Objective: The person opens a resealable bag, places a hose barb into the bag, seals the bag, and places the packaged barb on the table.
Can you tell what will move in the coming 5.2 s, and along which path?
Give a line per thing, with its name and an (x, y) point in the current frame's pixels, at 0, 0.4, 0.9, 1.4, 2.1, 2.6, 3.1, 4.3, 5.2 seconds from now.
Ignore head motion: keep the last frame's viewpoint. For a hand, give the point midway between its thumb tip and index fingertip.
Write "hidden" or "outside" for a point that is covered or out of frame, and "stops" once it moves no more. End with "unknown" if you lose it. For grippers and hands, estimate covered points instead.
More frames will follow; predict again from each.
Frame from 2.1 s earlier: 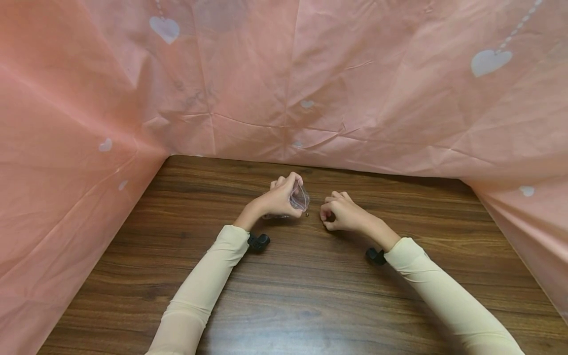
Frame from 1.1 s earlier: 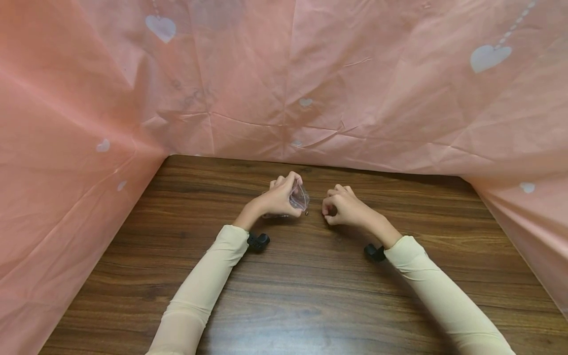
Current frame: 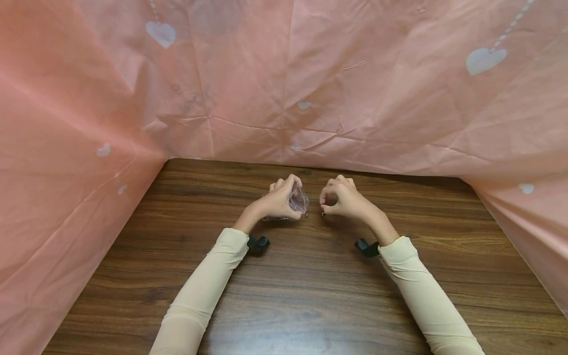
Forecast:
tiny metal hose barb: (320, 205) (320, 201) (318, 196) (313, 194) (307, 194) (305, 195) (303, 197) hidden hidden
right hand: (328, 207) (328, 204) (325, 199) (320, 196) (314, 197) (310, 197) (309, 199) stops

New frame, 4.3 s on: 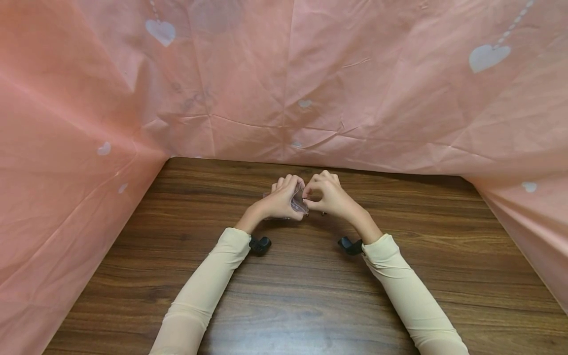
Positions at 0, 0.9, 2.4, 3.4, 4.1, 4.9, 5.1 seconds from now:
right hand: (309, 202) (309, 202) (318, 200) (331, 209) (333, 213) stops

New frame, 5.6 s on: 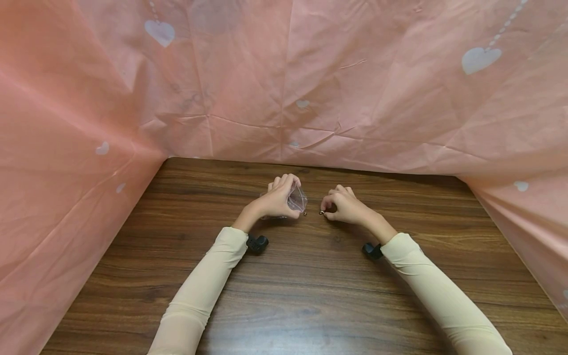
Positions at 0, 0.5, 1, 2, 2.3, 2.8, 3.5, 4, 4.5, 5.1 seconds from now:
tiny metal hose barb: (323, 212) (323, 212) (323, 212) (324, 212) (325, 212) (325, 210) (323, 204) (322, 196) (319, 190) (317, 185)
right hand: (329, 214) (329, 215) (329, 214) (332, 215) (332, 214) (332, 213) (331, 207) (327, 199) (325, 193) (323, 188)

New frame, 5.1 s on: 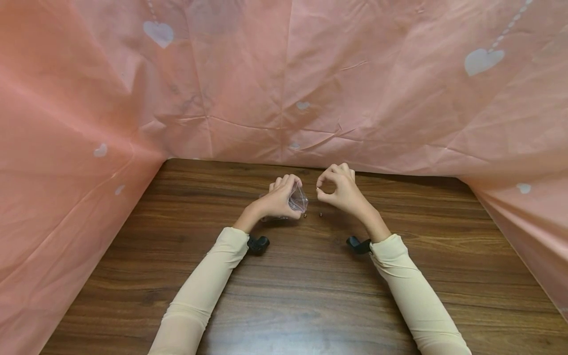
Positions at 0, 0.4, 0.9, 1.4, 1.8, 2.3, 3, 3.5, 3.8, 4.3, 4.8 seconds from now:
tiny metal hose barb: (317, 187) (317, 187) (312, 190) (307, 193) (304, 195) hidden hidden hidden hidden hidden hidden
right hand: (324, 190) (324, 189) (319, 191) (311, 196) (310, 198) (310, 200) (310, 200) (309, 199) (309, 199) (310, 199) (316, 195)

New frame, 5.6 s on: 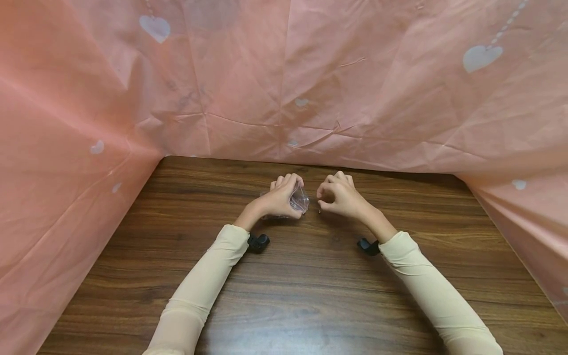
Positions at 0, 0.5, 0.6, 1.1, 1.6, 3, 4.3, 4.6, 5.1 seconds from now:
tiny metal hose barb: (319, 211) (319, 211) (319, 211) (319, 211) (321, 214) (323, 213) (319, 200) (319, 193) (317, 187)
right hand: (325, 201) (326, 208) (327, 209) (326, 214) (326, 216) (330, 216) (325, 202) (326, 196) (323, 189)

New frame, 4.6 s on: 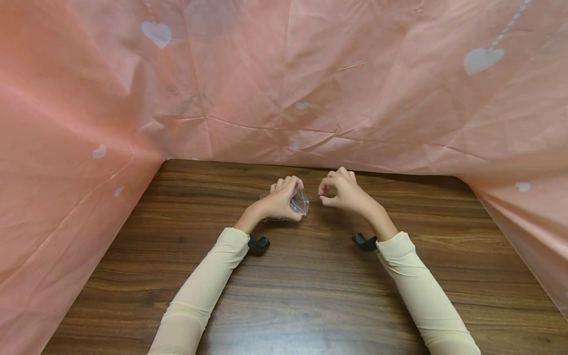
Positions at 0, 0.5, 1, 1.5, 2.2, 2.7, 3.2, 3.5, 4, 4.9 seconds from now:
tiny metal hose barb: (319, 196) (317, 190) (315, 186) (311, 188) (304, 192) (301, 194) hidden hidden hidden hidden
right hand: (326, 199) (324, 192) (322, 188) (318, 190) (310, 194) stops

